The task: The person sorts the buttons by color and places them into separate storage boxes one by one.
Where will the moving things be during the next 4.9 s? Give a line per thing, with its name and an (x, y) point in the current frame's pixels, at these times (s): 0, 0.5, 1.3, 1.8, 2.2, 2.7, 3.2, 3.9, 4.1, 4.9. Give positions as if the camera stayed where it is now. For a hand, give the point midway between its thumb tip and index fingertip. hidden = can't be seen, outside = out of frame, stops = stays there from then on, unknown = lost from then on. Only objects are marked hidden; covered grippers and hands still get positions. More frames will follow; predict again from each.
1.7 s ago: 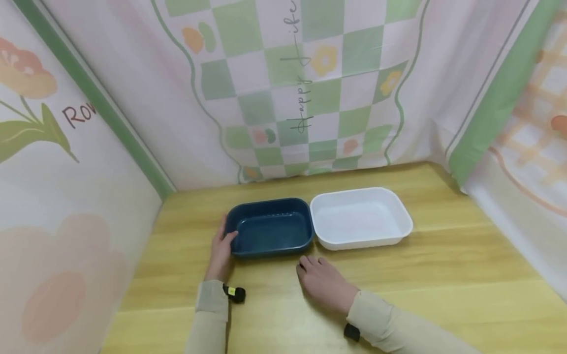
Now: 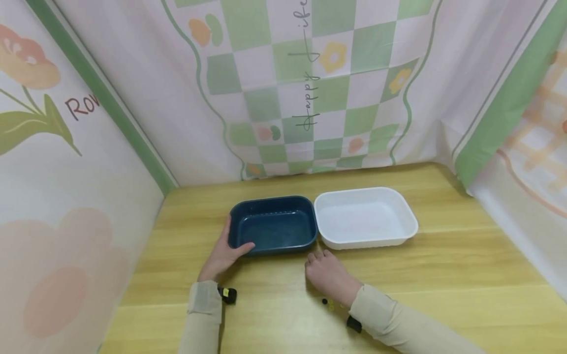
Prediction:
dark blue button: hidden hidden (298, 267) (293, 256) (292, 249) (288, 237) (286, 230) (286, 226) (287, 224) hidden
right hand: (328, 272) (327, 269) (311, 268) (306, 257) (305, 249) (302, 238) (300, 229) (299, 226) stops

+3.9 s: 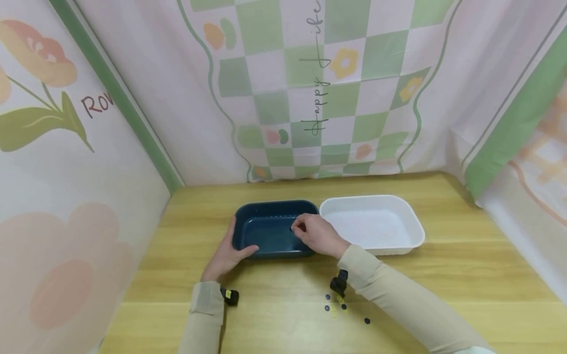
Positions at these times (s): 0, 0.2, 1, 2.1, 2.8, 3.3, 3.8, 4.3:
right hand: (304, 230) (303, 227) (303, 227) (306, 228) (300, 224) (305, 231) (312, 241) (319, 264)

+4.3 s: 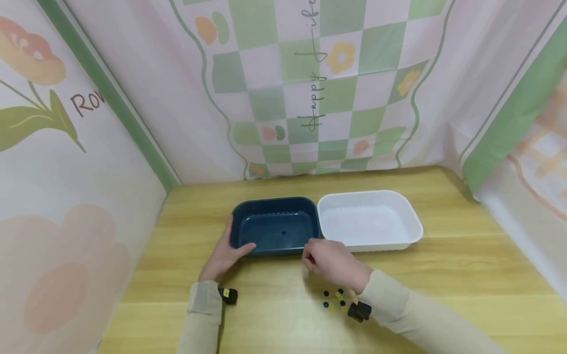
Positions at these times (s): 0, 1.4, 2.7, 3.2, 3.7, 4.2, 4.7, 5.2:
dark blue button: (326, 293) hidden hidden hidden hidden (304, 268) (299, 256) (296, 245)
right hand: (318, 262) (337, 295) (339, 288) (342, 289) (340, 279) (319, 267) (311, 254) (308, 245)

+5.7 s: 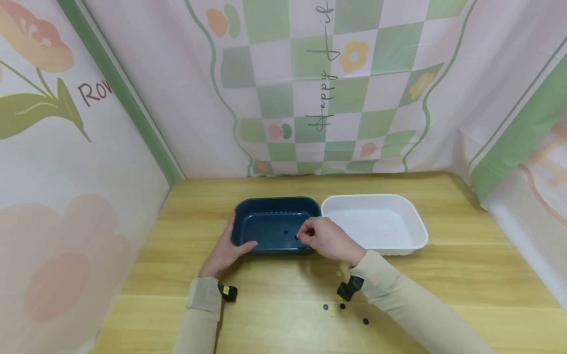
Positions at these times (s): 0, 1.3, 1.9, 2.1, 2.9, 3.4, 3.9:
dark blue button: (297, 237) (292, 226) (287, 227) (287, 228) (288, 231) stops
right hand: (310, 238) (305, 226) (299, 227) stops

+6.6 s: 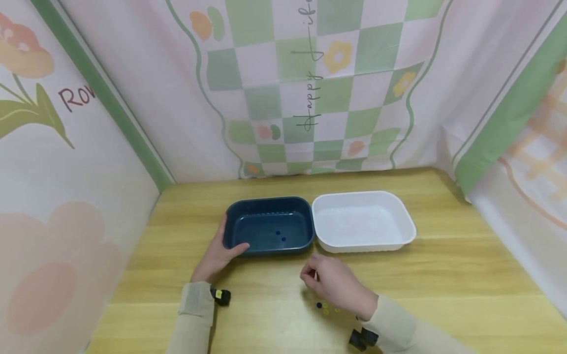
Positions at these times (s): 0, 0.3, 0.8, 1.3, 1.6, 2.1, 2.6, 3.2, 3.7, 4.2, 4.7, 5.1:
dark blue button: (319, 305) (319, 305) (319, 305) (319, 305) (319, 305) (319, 305) hidden hidden (293, 286) (289, 247) (288, 238) (286, 231)
right hand: (314, 278) (319, 289) (327, 300) (331, 306) (333, 302) (332, 302) (329, 306) (328, 303) (308, 286) (303, 250) (303, 239) (301, 233)

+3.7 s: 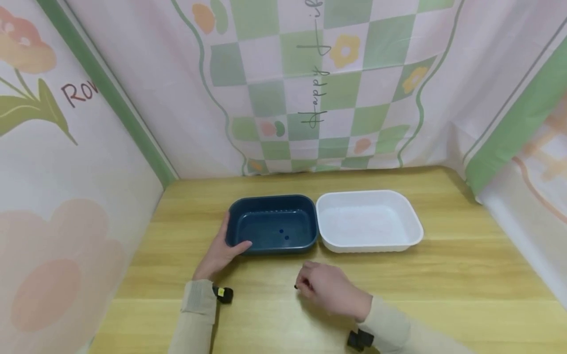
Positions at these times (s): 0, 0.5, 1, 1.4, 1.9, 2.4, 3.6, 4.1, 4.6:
dark blue button: (296, 286) (292, 247) (291, 238) (290, 231) (287, 219) (284, 214) (280, 208) stops
right hand: (312, 287) (307, 250) (307, 239) (305, 233) (302, 220) (300, 213) (295, 207) stops

